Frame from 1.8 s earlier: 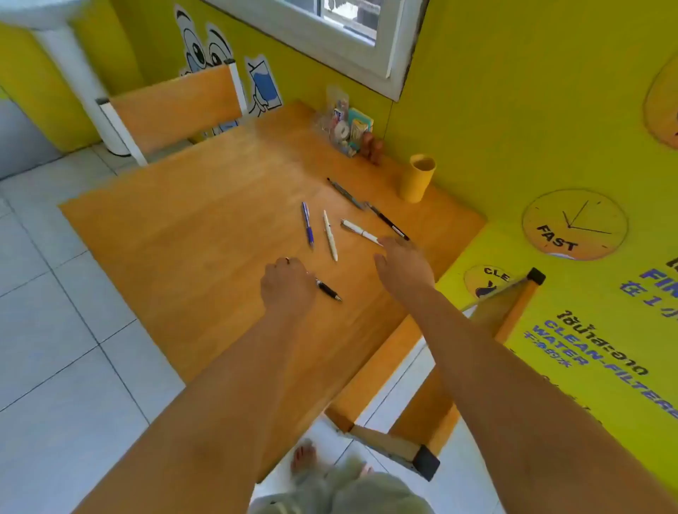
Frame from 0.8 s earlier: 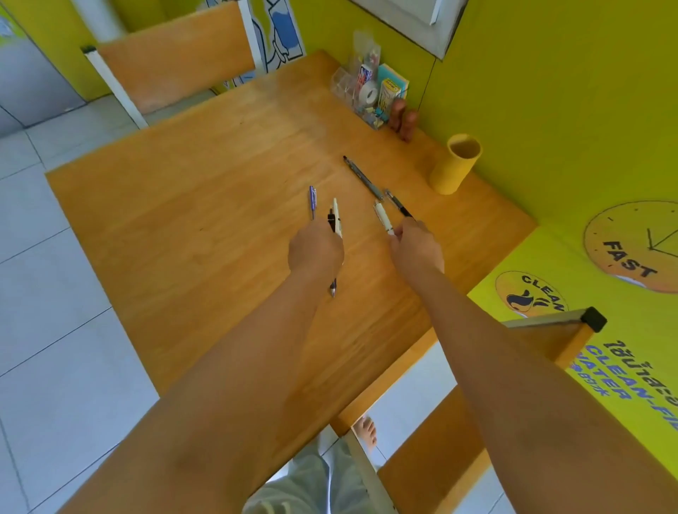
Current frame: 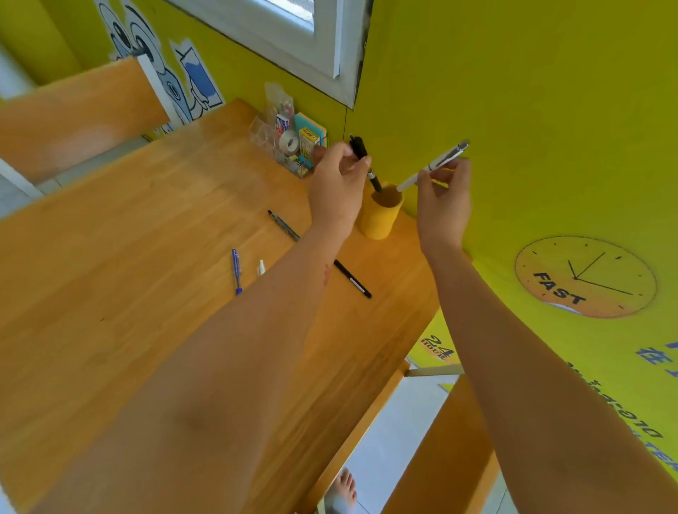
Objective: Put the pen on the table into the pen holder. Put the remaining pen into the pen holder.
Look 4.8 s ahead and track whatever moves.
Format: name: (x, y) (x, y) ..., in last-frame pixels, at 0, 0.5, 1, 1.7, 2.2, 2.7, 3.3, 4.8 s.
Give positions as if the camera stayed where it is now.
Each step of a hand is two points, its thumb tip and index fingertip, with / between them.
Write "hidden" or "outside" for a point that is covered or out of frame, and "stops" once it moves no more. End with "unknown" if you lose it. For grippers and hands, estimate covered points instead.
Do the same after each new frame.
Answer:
white and silver pen: (432, 166) (397, 180) (386, 178) stops
blue pen: (236, 272) (236, 272) (236, 272) (239, 274) (238, 269) (249, 245) (283, 239) (372, 177)
slim white pen: (261, 269) (261, 269) (261, 269) (272, 294) (270, 280) (334, 255) (338, 248) (402, 180)
slim black pen: (349, 276) (349, 276) (349, 276) (349, 276) (349, 276) (349, 276) (336, 257) (398, 172)
left hand: (369, 158)/(358, 164) (374, 175)/(367, 175) (313, 238)/(304, 221) (236, 291)/(221, 281) (240, 281)/(222, 278) (242, 266)/(236, 262) (279, 251)/(288, 251) (368, 182)/(358, 173)
right hand: (425, 172)/(436, 174) (394, 187)/(403, 187) (381, 226)/(387, 215) (266, 296)/(280, 291) (273, 289)/(284, 279) (350, 264)/(355, 256) (357, 268)/(356, 257) (392, 193)/(409, 183)

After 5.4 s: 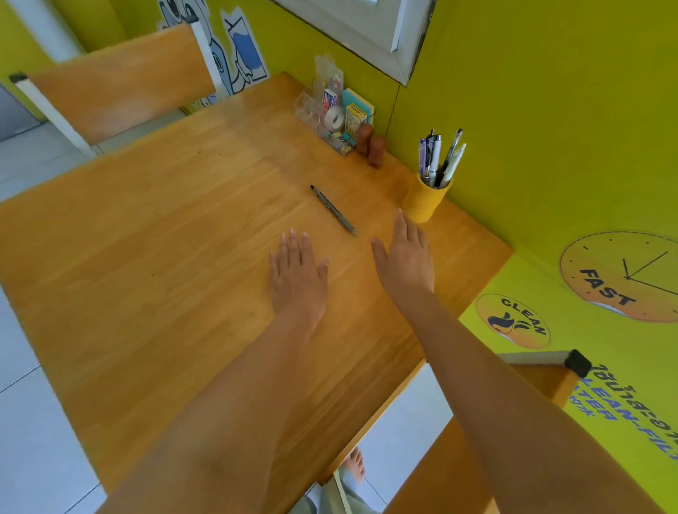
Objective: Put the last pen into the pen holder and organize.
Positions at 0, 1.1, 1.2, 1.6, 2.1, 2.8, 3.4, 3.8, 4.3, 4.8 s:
blue pen: (423, 161) (423, 161) (423, 161) (423, 161) (423, 161) (423, 161) (434, 150) (430, 152) stops
slim white pen: (452, 166) (452, 166) (452, 166) (452, 166) (452, 166) (449, 153) stops
gray pen: (333, 210) (334, 206) (345, 202) (434, 196) (471, 155) (454, 154) hidden hidden hidden hidden
left hand: (321, 257)/(300, 232) (305, 272)/(285, 247) (305, 273)/(285, 247) (323, 270)/(308, 244) (425, 218)/(396, 182) (433, 198)/(408, 166) (435, 196)/(410, 169) stops
right hand: (375, 236)/(403, 208) (343, 216)/(350, 211) (350, 217)/(358, 216) (419, 206)/(439, 193) (460, 165)/(469, 164) (412, 159)/(467, 128) (420, 156)/(446, 128) (426, 160)/(450, 160) (417, 147)/(437, 150) (423, 154)/(439, 159)

